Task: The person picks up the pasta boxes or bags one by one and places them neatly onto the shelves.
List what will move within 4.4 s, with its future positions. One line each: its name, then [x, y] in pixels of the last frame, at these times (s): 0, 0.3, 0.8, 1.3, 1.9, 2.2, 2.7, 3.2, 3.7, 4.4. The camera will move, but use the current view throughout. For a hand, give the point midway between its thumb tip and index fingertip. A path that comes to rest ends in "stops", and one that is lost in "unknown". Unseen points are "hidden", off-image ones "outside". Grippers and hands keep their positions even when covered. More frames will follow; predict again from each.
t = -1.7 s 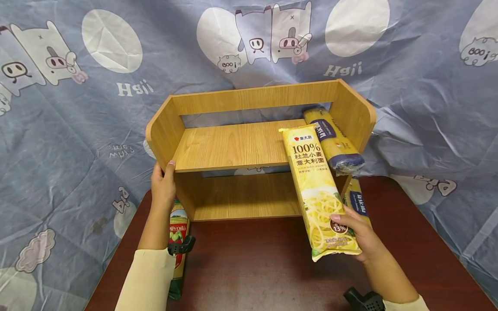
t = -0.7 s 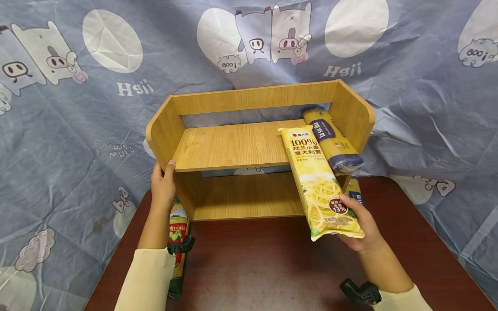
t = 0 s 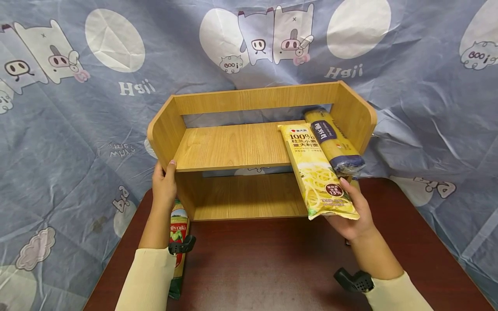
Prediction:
yellow pasta bag with Chinese text: [316, 170] [314, 166] [310, 158] [310, 157] [310, 157] [308, 154] [306, 148] stops
right hand: [338, 178] [337, 174] [336, 167] [338, 170] [327, 184] [326, 180] [321, 169] [320, 165] [323, 173] [345, 190]

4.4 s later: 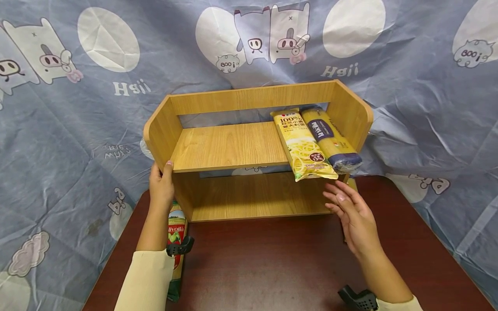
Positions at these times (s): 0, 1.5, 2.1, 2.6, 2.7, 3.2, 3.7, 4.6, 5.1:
blue and yellow La Sicilia spaghetti pack: [352, 185] [351, 207] [352, 207] [352, 207] [352, 207] [355, 207] [361, 208] [358, 206] [358, 203]
right hand: [343, 188] [362, 210] [367, 217] [366, 219] [366, 219] [363, 225] [371, 224] [366, 219] [368, 214]

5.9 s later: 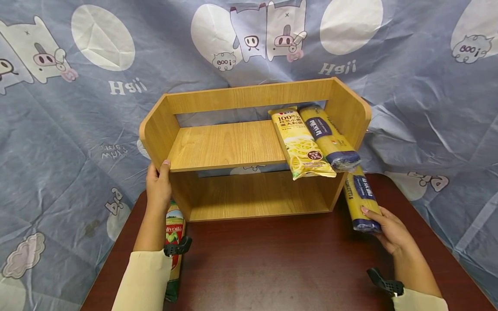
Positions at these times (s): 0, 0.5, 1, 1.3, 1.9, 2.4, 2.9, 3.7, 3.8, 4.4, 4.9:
blue and yellow La Sicilia spaghetti pack: [360, 194] [361, 191] [364, 187] [365, 185] [370, 177] [377, 168] [383, 160] [394, 149] [394, 148] [387, 145] [365, 152]
right hand: [371, 206] [371, 204] [374, 201] [375, 200] [381, 196] [387, 189] [395, 183] [405, 177] [405, 177] [398, 179] [381, 183]

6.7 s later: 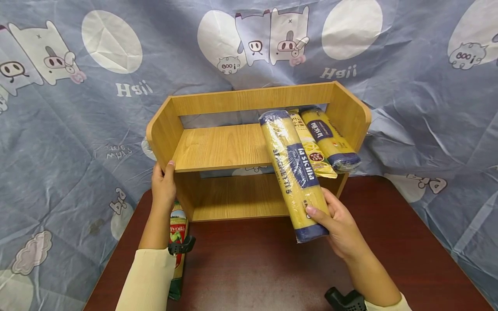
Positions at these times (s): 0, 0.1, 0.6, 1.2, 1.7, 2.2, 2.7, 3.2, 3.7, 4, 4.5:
blue and yellow La Sicilia spaghetti pack: [293, 175] [291, 175] [281, 178] [272, 173] [272, 168] [273, 162] [273, 158] [273, 159] [273, 155] [272, 152] [272, 147]
right hand: [312, 199] [309, 199] [297, 200] [287, 193] [285, 187] [286, 181] [287, 174] [283, 184] [278, 180] [278, 174] [279, 166]

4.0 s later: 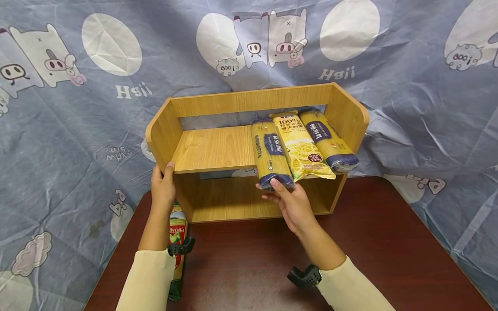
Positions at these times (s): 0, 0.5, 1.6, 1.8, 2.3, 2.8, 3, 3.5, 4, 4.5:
left hand: [174, 158] [174, 158] [175, 163] [172, 168] [164, 182] [161, 199] [162, 208] [165, 227] [167, 240] [172, 243]
right hand: [277, 174] [277, 167] [279, 184] [284, 188] [303, 178] [354, 136] [369, 125] [364, 113] stops

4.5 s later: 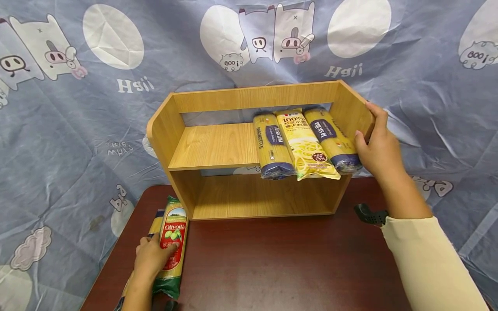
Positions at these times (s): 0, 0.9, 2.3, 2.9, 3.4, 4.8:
green and red Olivoila pasta pack: [172, 244] [173, 245] [172, 238] [170, 234] hidden [162, 213]
left hand: [172, 241] [174, 241] [174, 229] [177, 225] unknown

